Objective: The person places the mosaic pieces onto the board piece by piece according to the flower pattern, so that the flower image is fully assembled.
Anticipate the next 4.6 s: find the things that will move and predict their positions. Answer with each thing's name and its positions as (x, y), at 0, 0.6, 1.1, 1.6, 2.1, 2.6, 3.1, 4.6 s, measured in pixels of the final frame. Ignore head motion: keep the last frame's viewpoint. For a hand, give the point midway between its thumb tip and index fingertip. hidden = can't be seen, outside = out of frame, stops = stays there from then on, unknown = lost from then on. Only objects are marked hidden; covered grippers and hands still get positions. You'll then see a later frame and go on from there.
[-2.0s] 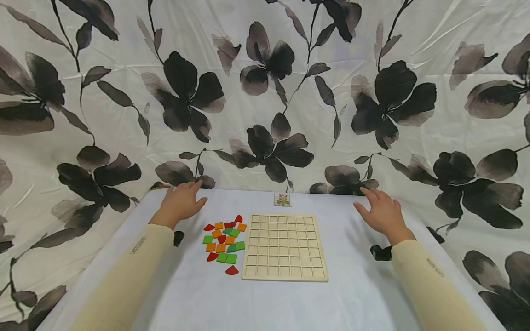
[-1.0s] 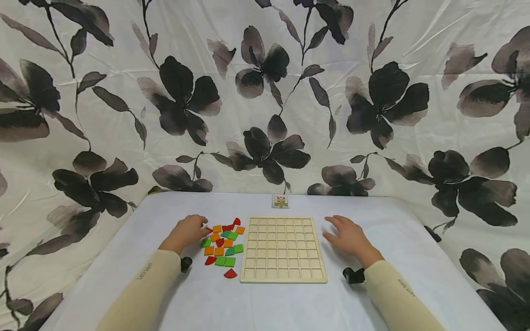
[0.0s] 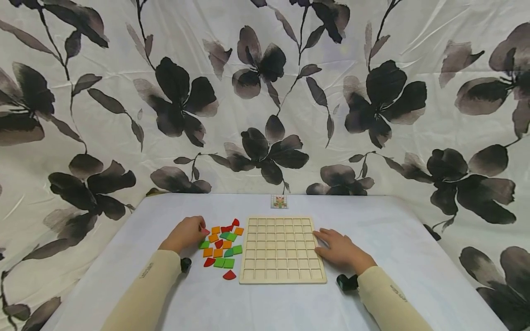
red quarter-circle mosaic piece: (205, 232) (228, 221) (267, 222) (285, 226) (290, 229) stops
left hand: (200, 232) (222, 220) (258, 219) (279, 219) (283, 224) (282, 227) (254, 216) (236, 216)

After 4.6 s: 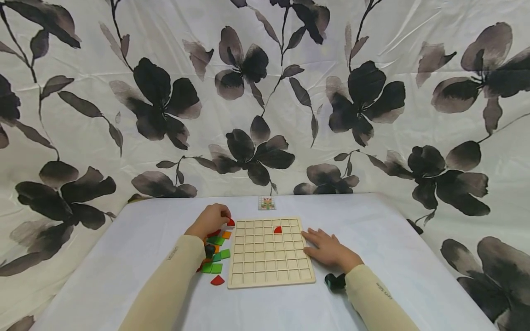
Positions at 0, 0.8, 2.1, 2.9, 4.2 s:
red quarter-circle mosaic piece: (231, 222) (259, 230) stops
left hand: (223, 219) (250, 224) (232, 221) (209, 230) (244, 223)

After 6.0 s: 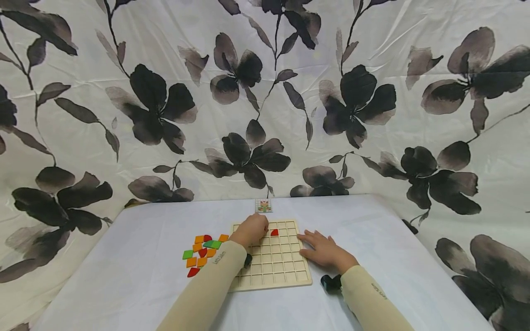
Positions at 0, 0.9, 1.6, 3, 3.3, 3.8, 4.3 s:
orange square mosaic piece: (199, 239) (199, 239) (199, 239) (199, 231) (211, 230) (235, 230) (255, 233)
left hand: (257, 231) (233, 224) (196, 236) (195, 234) (206, 231) (229, 230) (249, 233)

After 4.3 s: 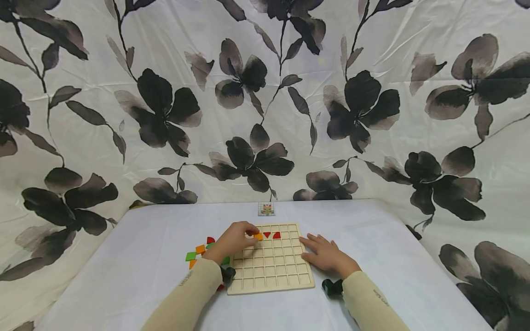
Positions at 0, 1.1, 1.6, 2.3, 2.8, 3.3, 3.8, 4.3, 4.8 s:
orange square mosaic piece: (258, 236) (268, 243) stops
orange square mosaic piece: (226, 240) (226, 240) (226, 240) (226, 240) (229, 241) (231, 237) (251, 237) (270, 241) (276, 243)
left hand: (252, 236) (262, 242) (257, 236) (222, 233) (219, 239) (223, 239) (245, 238) (262, 240) (269, 243)

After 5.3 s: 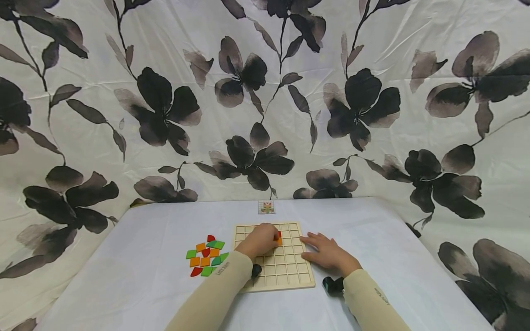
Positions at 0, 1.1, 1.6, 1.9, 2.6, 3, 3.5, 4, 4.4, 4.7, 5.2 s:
orange square mosaic piece: hidden hidden hidden (215, 252) (216, 250) (228, 243) (243, 241) (255, 242) (258, 242) stops
left hand: (271, 242) (246, 239) (218, 244) (209, 250) (209, 252) (223, 244) (238, 241) (248, 241) (251, 242) stops

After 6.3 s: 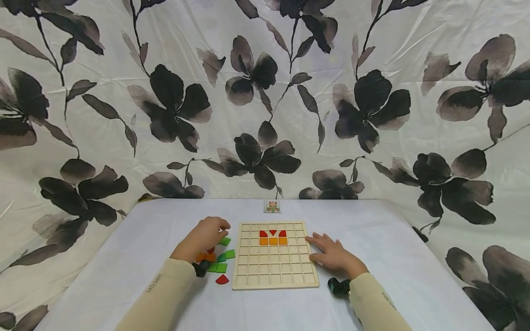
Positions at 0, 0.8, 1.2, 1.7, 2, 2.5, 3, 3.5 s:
orange square mosaic piece: hidden (206, 243) (207, 241) (218, 235) (231, 236) (251, 243) (265, 247) (271, 249)
left hand: (223, 231) (199, 243) (201, 243) (212, 236) (225, 237) (244, 244) (259, 246) (264, 247)

